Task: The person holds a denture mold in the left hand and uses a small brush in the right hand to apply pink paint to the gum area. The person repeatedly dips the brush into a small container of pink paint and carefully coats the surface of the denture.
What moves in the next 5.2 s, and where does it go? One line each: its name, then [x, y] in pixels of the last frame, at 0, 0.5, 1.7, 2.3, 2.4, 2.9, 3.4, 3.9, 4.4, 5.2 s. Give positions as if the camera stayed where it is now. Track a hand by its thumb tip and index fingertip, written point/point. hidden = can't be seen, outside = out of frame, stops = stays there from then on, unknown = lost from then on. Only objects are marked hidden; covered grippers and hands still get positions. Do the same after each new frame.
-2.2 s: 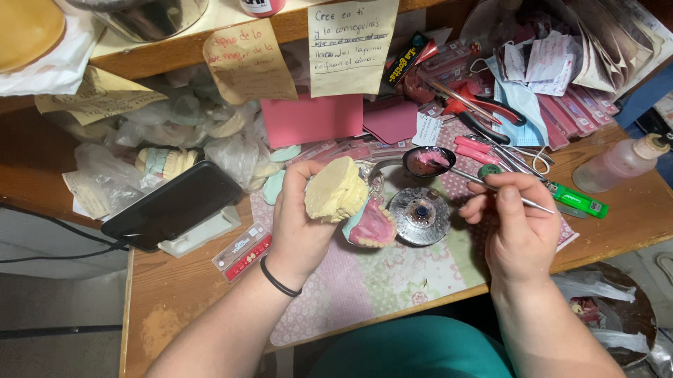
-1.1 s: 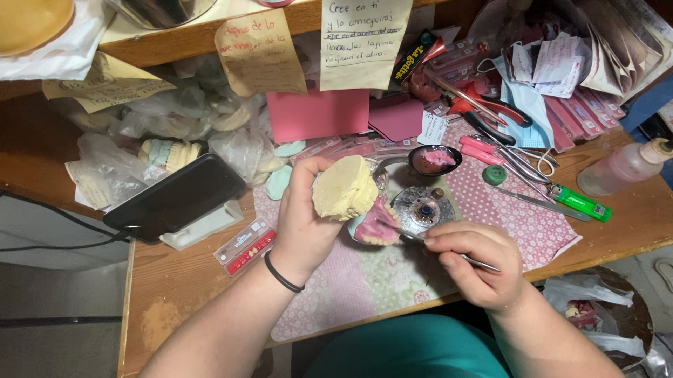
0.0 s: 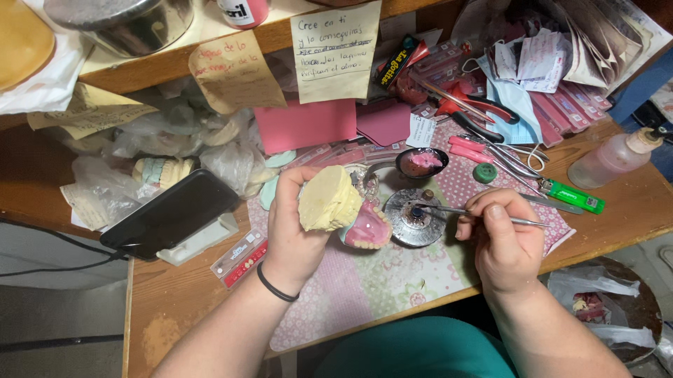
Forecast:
hinged dental mold with yellow cast and pink denture: [342, 208] [343, 208] [345, 208] [342, 209] [340, 210] [337, 215] [339, 216] [339, 220] [350, 240] [358, 248]
thin metal brush-like dental tool: [480, 214] [480, 215] [434, 239] [483, 213] [484, 214] [482, 218] [481, 216] [485, 216] [452, 249] [439, 255]
left hand: [346, 210]/[317, 179] [346, 210]/[321, 180] [345, 212]/[321, 180] [350, 214]/[320, 180] [347, 213]/[317, 180] [342, 220]/[311, 185] [351, 221]/[312, 186] [348, 214]/[301, 208] [358, 234]/[335, 207] [359, 235]/[336, 217]
right hand: [493, 205]/[474, 214] [493, 207]/[475, 215] [433, 246]/[423, 240] [505, 205]/[488, 211] [503, 206]/[486, 212] [497, 213]/[477, 216] [501, 208]/[481, 214] [507, 208]/[485, 214] [454, 266]/[439, 243] [449, 272]/[431, 253]

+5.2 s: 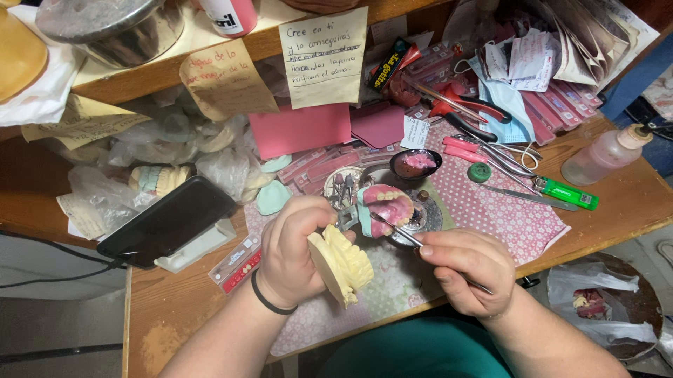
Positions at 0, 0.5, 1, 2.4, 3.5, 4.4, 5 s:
hinged dental mold with yellow cast and pink denture: [351, 250] [352, 248] [354, 248] [341, 232] stops
thin metal brush-like dental tool: [432, 254] [434, 253] [431, 255] [488, 203] [483, 191] [446, 226] [468, 224]
left hand: [353, 236]/[329, 219] [355, 234]/[331, 217] [353, 235]/[331, 216] [349, 220]/[321, 208] [346, 234]/[318, 207] [355, 226]/[324, 208] [354, 225]/[323, 207]
right hand: [443, 271]/[425, 253] [443, 272]/[425, 254] [439, 272]/[422, 254] [506, 205]/[485, 199] [502, 190]/[488, 188] [453, 239]/[439, 227] [483, 235]/[462, 228]

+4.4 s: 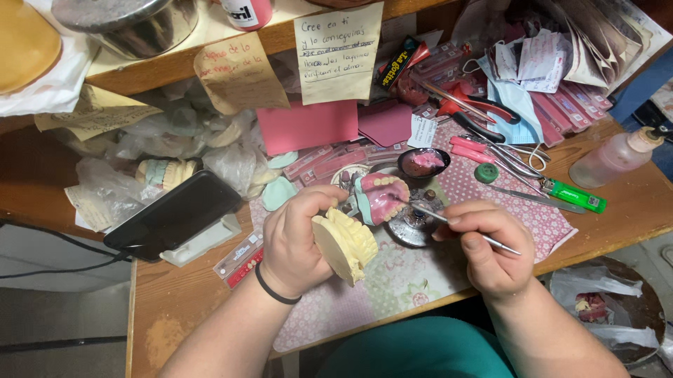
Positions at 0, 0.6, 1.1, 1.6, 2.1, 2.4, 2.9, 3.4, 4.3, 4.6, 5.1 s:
thin metal brush-like dental tool: [455, 225] [478, 224] [488, 191] [444, 232] [437, 234] [435, 234] [444, 239] [452, 243] [491, 201] [453, 231] [448, 243]
right hand: [463, 238]/[448, 226] [493, 235]/[471, 228] [506, 188]/[491, 187] [450, 247]/[439, 232] [442, 248]/[429, 232] [439, 249]/[427, 232] [451, 253]/[434, 239] [457, 257]/[441, 242] [508, 205]/[492, 199] [462, 243]/[449, 232] [458, 258]/[442, 243]

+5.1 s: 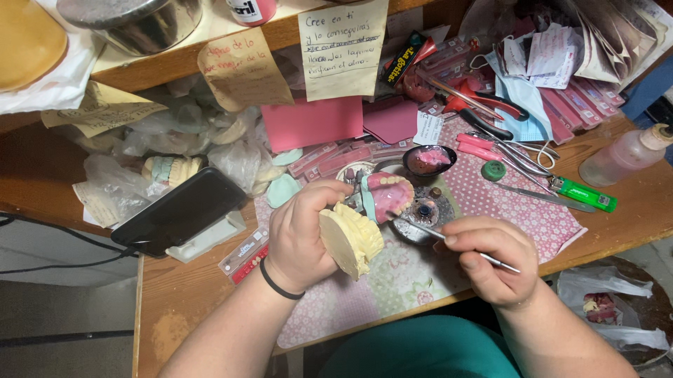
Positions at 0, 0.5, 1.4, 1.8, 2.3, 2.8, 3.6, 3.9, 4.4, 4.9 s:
hinged dental mold with yellow cast and pink denture: [360, 225] [358, 223] [358, 223] [357, 223] [357, 222] [356, 222] [351, 212] [345, 209] [329, 198] [338, 197]
thin metal brush-like dental tool: [453, 242] [448, 238] [449, 246] [454, 246] [450, 238] [493, 194] [508, 199] [513, 204] [513, 206] [495, 184]
left hand: [372, 229]/[340, 199] [371, 226]/[339, 198] [370, 228]/[338, 198] [369, 226]/[338, 196] [369, 226]/[338, 197] [361, 226]/[335, 195] [356, 220]/[328, 184] [346, 208]/[319, 156] [340, 200]/[309, 165] [344, 196]/[326, 162]
right hand: [464, 257]/[447, 242] [455, 253]/[441, 238] [449, 261]/[431, 245] [457, 259]/[439, 243] [459, 253]/[443, 240] [506, 207]/[504, 198] [526, 202]/[520, 199] [535, 214]/[519, 204] [526, 210]/[513, 205] [506, 183]/[495, 177]

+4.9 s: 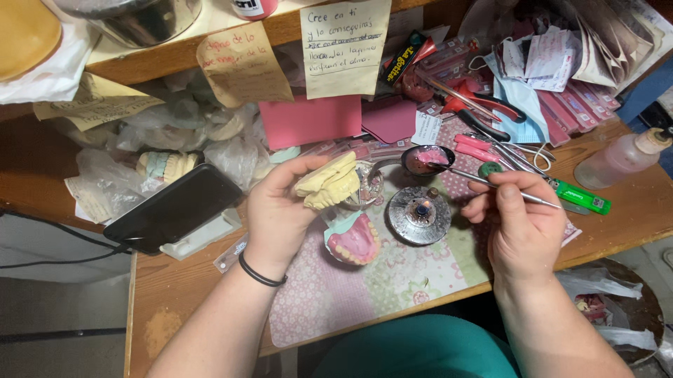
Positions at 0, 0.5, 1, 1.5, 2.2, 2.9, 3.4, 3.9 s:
hinged dental mold with yellow cast and pink denture: [336, 196] [343, 205] stops
thin metal brush-like dental tool: [494, 185] [500, 194] [423, 247] [415, 253] [492, 194] [450, 225] [412, 252] [412, 255]
left hand: [343, 195]/[325, 161] [342, 205]/[333, 170] [334, 209]/[342, 178] [334, 212]/[343, 179] [336, 208]/[340, 176] [326, 210]/[336, 172] [345, 207]/[331, 174] [342, 206]/[332, 175]
right hand: [505, 184]/[494, 178] [511, 192]/[497, 187] [434, 256]/[421, 247] [427, 260]/[413, 251] [503, 193]/[488, 189] [468, 230]/[457, 223] [417, 263]/[404, 251] [421, 270]/[405, 256]

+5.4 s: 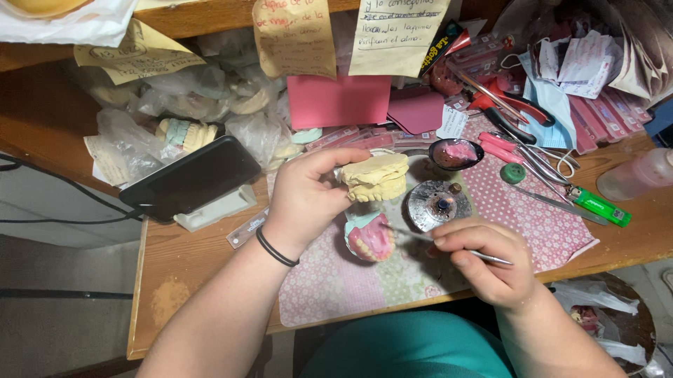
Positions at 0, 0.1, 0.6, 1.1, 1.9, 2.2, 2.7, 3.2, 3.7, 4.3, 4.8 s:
hinged dental mold with yellow cast and pink denture: [372, 193] [373, 193] [373, 194] [371, 192] [373, 191] [372, 191] [371, 191] [368, 187] [361, 198] [355, 197] [374, 200]
thin metal brush-like dental tool: [448, 245] [445, 247] [448, 245] [526, 182] [445, 240] [441, 248] [448, 252] [515, 206] [518, 208] [515, 208] [493, 244]
left hand: [368, 191]/[361, 158] [369, 191]/[361, 157] [367, 191]/[361, 158] [364, 187]/[365, 156] [373, 190]/[365, 157] [372, 189]/[364, 158] [372, 190]/[363, 157] [365, 182]/[363, 150] [363, 174]/[361, 142] [365, 173]/[363, 138] [378, 187]/[372, 148]
right hand: [452, 255]/[437, 244] [450, 258]/[435, 248] [454, 257]/[438, 248] [551, 178]/[530, 177] [453, 249]/[437, 242] [448, 258]/[434, 248] [459, 263]/[440, 254] [531, 193]/[511, 202] [531, 194]/[512, 203] [533, 195]/[513, 203] [493, 248]/[467, 239]

